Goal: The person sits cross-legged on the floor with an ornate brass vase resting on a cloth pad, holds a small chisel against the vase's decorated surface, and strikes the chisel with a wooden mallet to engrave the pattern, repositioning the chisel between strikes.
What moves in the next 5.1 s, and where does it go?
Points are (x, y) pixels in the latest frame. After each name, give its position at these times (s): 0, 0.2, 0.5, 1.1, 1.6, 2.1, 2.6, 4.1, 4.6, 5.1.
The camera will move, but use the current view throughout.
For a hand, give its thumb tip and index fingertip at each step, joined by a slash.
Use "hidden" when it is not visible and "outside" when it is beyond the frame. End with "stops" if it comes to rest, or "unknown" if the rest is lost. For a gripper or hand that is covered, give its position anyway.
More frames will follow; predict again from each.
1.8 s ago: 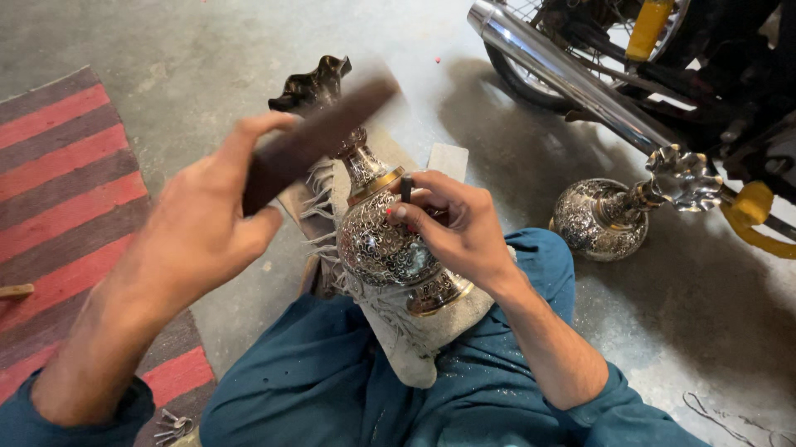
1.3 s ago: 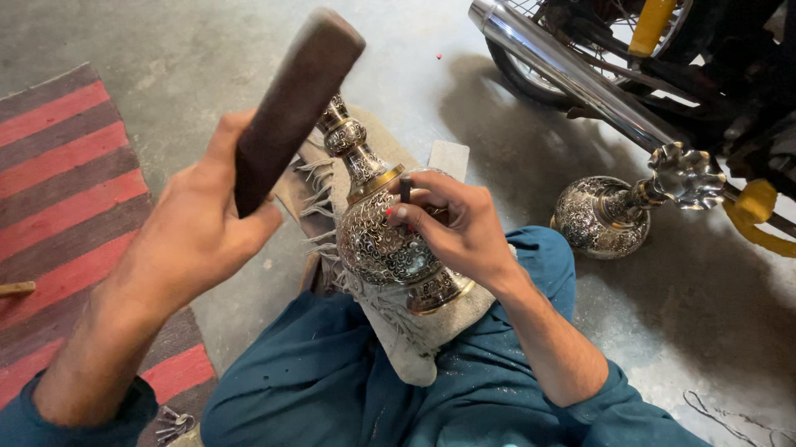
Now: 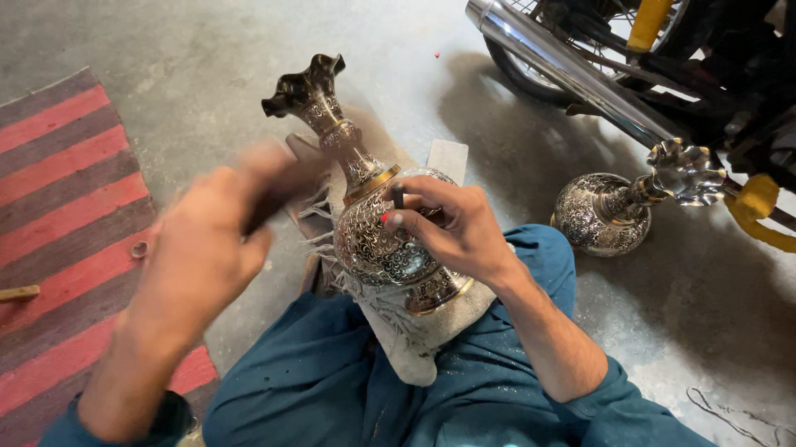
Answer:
wooden mallet: (276, 189) (276, 165) (283, 201) (284, 201) (284, 211) (281, 206) (271, 213) (325, 349) (272, 303) (268, 256)
small chisel with red tape: (394, 204) (395, 203) (394, 205) (391, 211) (391, 213) (390, 215) (393, 207) (388, 203) (374, 215) (374, 218)
left hand: (264, 225)/(276, 148) (274, 221)/(258, 137) (261, 232)/(285, 159) (280, 247)/(273, 161) (255, 244)/(276, 169) (269, 243)/(264, 160) (261, 266)/(245, 189) (381, 333)/(357, 323) (328, 335)/(295, 317) (300, 298)/(260, 247)
right hand: (394, 219)/(387, 190) (394, 219)/(387, 191) (394, 220)/(385, 193) (396, 221)/(385, 196) (396, 223)/(383, 205) (400, 222)/(382, 198) (396, 223)/(387, 195) (394, 223)/(374, 203) (382, 236)/(362, 210) (381, 238)/(370, 220)

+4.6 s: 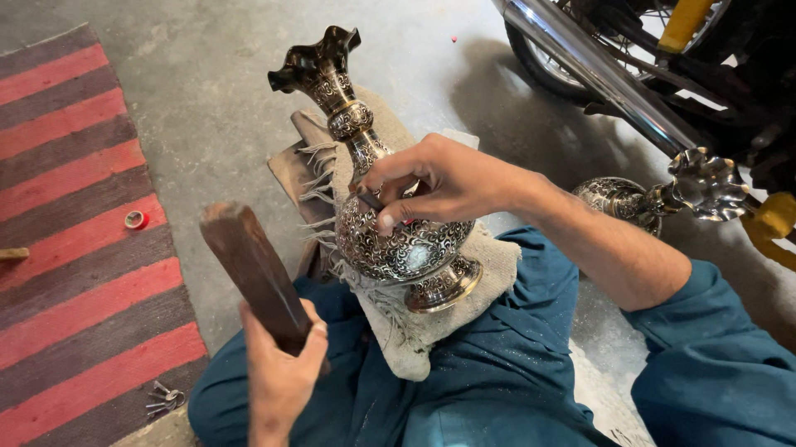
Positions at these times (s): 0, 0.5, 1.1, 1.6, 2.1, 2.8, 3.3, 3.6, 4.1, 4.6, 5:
wooden mallet: (265, 288) (264, 241) (265, 227) (297, 223) (290, 231) (238, 249) (289, 236) (286, 228) (229, 228) (295, 292) (339, 292)
small chisel with red tape: (378, 206) (378, 209) (376, 205) (378, 204) (378, 201) (371, 207) (372, 205) (372, 203) (373, 200) (454, 121) (503, 188)
left hand: (321, 325)/(288, 304) (294, 286)/(256, 231) (290, 270)/(253, 204) (286, 266)/(266, 197) (280, 274)/(260, 207) (291, 282)/(255, 248) (282, 267)/(247, 210) (285, 267)/(254, 207) (276, 259)/(245, 195) (308, 331)/(289, 301) (357, 319)/(348, 300)
right hand: (384, 229)/(366, 199) (383, 231)/(373, 211) (388, 228)/(379, 215) (390, 230)/(379, 215) (389, 223)/(365, 208) (379, 226)/(360, 215) (380, 226)/(365, 214) (381, 224)/(362, 211) (386, 219)/(366, 208) (454, 118)/(444, 106) (499, 176)/(495, 168)

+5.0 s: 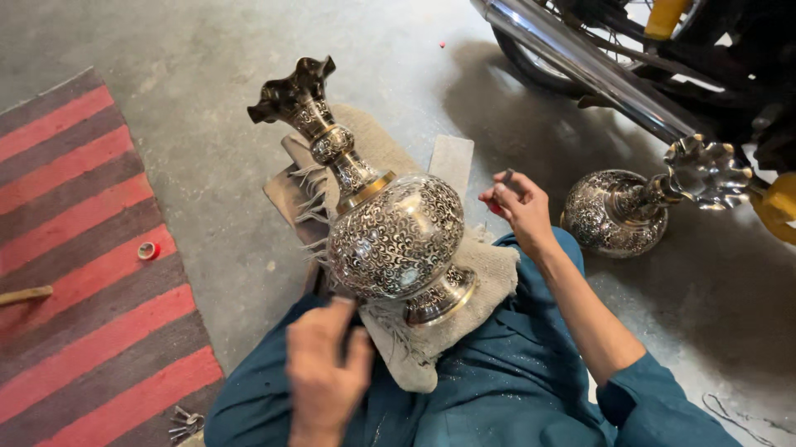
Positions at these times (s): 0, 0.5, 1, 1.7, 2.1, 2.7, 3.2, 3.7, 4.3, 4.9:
wooden mallet: (341, 310) (328, 357) (328, 357) (328, 357) (330, 340) (275, 335) (246, 264) (277, 254) (244, 256) (262, 258)
small chisel with red tape: (501, 191) (489, 221) (482, 226) (472, 195) (378, 229) (371, 234) (369, 234) stops
left hand: (361, 335)/(350, 317) (479, 289)/(489, 259) (466, 310)/(470, 301) (494, 301)/(495, 282) (370, 339)/(345, 314) (334, 355)/(302, 330) (279, 303)/(234, 246) (277, 288)/(238, 224) (278, 285)/(240, 229) (281, 280)/(248, 222)
right hand: (495, 180)/(491, 172) (478, 211)/(476, 197) (468, 216)/(466, 210) (479, 212)/(467, 189) (389, 255)/(366, 226) (378, 258)/(358, 226) (378, 259)/(359, 227) (380, 257)/(361, 226) stops

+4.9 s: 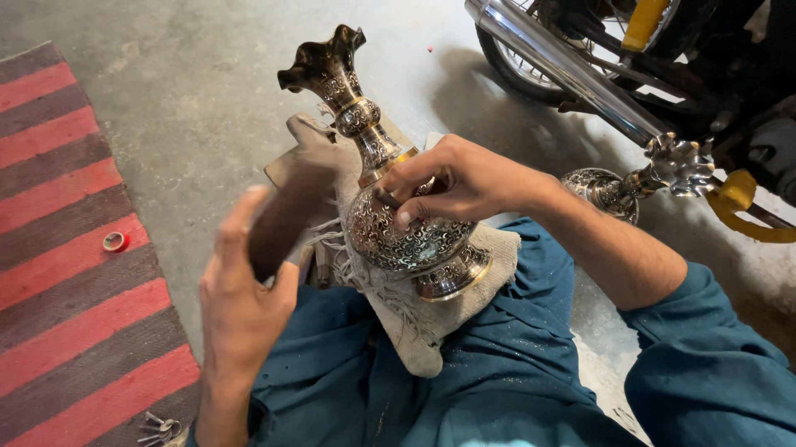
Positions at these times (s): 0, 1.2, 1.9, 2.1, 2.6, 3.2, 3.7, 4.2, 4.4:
wooden mallet: (284, 227) (279, 249) (257, 221) (273, 229) (260, 227) (293, 231) (244, 234) (253, 233) (236, 241)
left hand: (291, 258)/(264, 193) (309, 294)/(278, 253) (298, 268)/(255, 192) (294, 261)/(255, 198) (299, 266)/(266, 199) (297, 268)/(265, 210) (297, 270)/(262, 205) (280, 272)/(246, 226) (292, 271)/(257, 243)
right hand: (400, 226)/(385, 203) (395, 230)/(374, 200) (399, 228)/(379, 201) (399, 230)/(381, 202) (395, 228)/(378, 204) (397, 226)/(374, 204) (394, 226)/(369, 202) (389, 221)/(362, 191) (390, 224)/(365, 195)

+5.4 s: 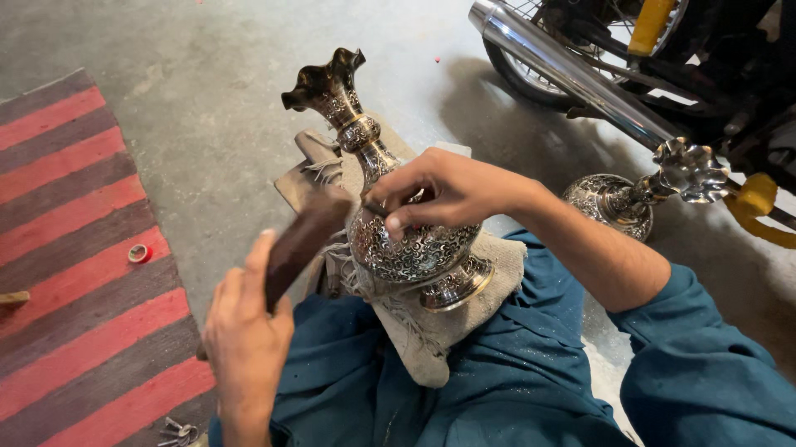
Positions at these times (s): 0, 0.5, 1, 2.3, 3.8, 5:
wooden mallet: (289, 258) (325, 318) (290, 279) (276, 239) (299, 235) (299, 239)
left hand: (285, 300)/(263, 244) (384, 317)/(358, 295) (336, 312)/(307, 289) (305, 283)/(273, 221) (306, 267)/(276, 217) (305, 271)/(272, 228)
right hand: (393, 231)/(364, 210) (403, 230)/(375, 202) (397, 234)/(375, 209) (397, 233)/(380, 214) (401, 230)/(386, 219) (404, 223)/(378, 214)

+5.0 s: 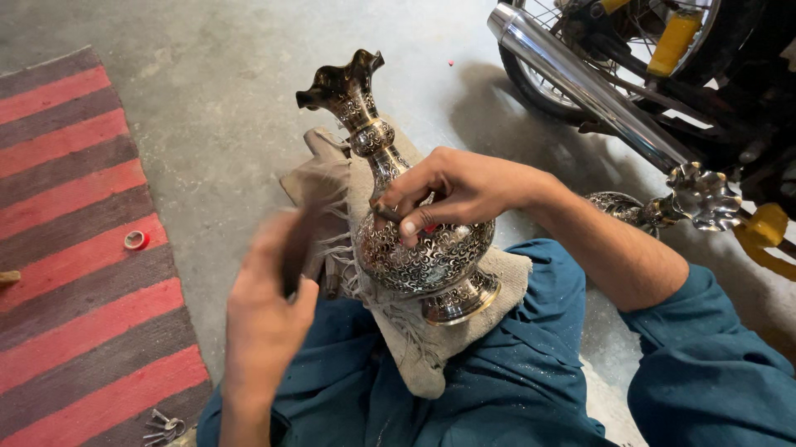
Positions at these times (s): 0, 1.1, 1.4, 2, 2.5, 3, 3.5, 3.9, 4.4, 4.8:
wooden mallet: (301, 241) (249, 239) (271, 260) (298, 294) (250, 253) (311, 246) (307, 244) (279, 277) (386, 360) (391, 371)
small chisel with red tape: (394, 215) (388, 217) (404, 205) (408, 224) (403, 228) (400, 225) (399, 223) (439, 172) (496, 216) hidden
left hand: (306, 274)/(275, 228) (295, 276)/(273, 213) (299, 302)/(268, 257) (336, 323)/(313, 303) (296, 289)/(252, 241) (299, 280)/(269, 214) (286, 277)/(269, 207) (286, 316)/(262, 270) (390, 377)/(368, 335) (490, 301)/(499, 270)
right hand: (410, 233)/(384, 221) (397, 236)/(373, 217) (413, 206)/(388, 197) (414, 238)/(391, 212) (413, 251)/(391, 222) (410, 248)/(390, 224) (407, 243)/(388, 223) (445, 162)/(428, 154) (489, 200)/(486, 202) (466, 241)/(463, 221)

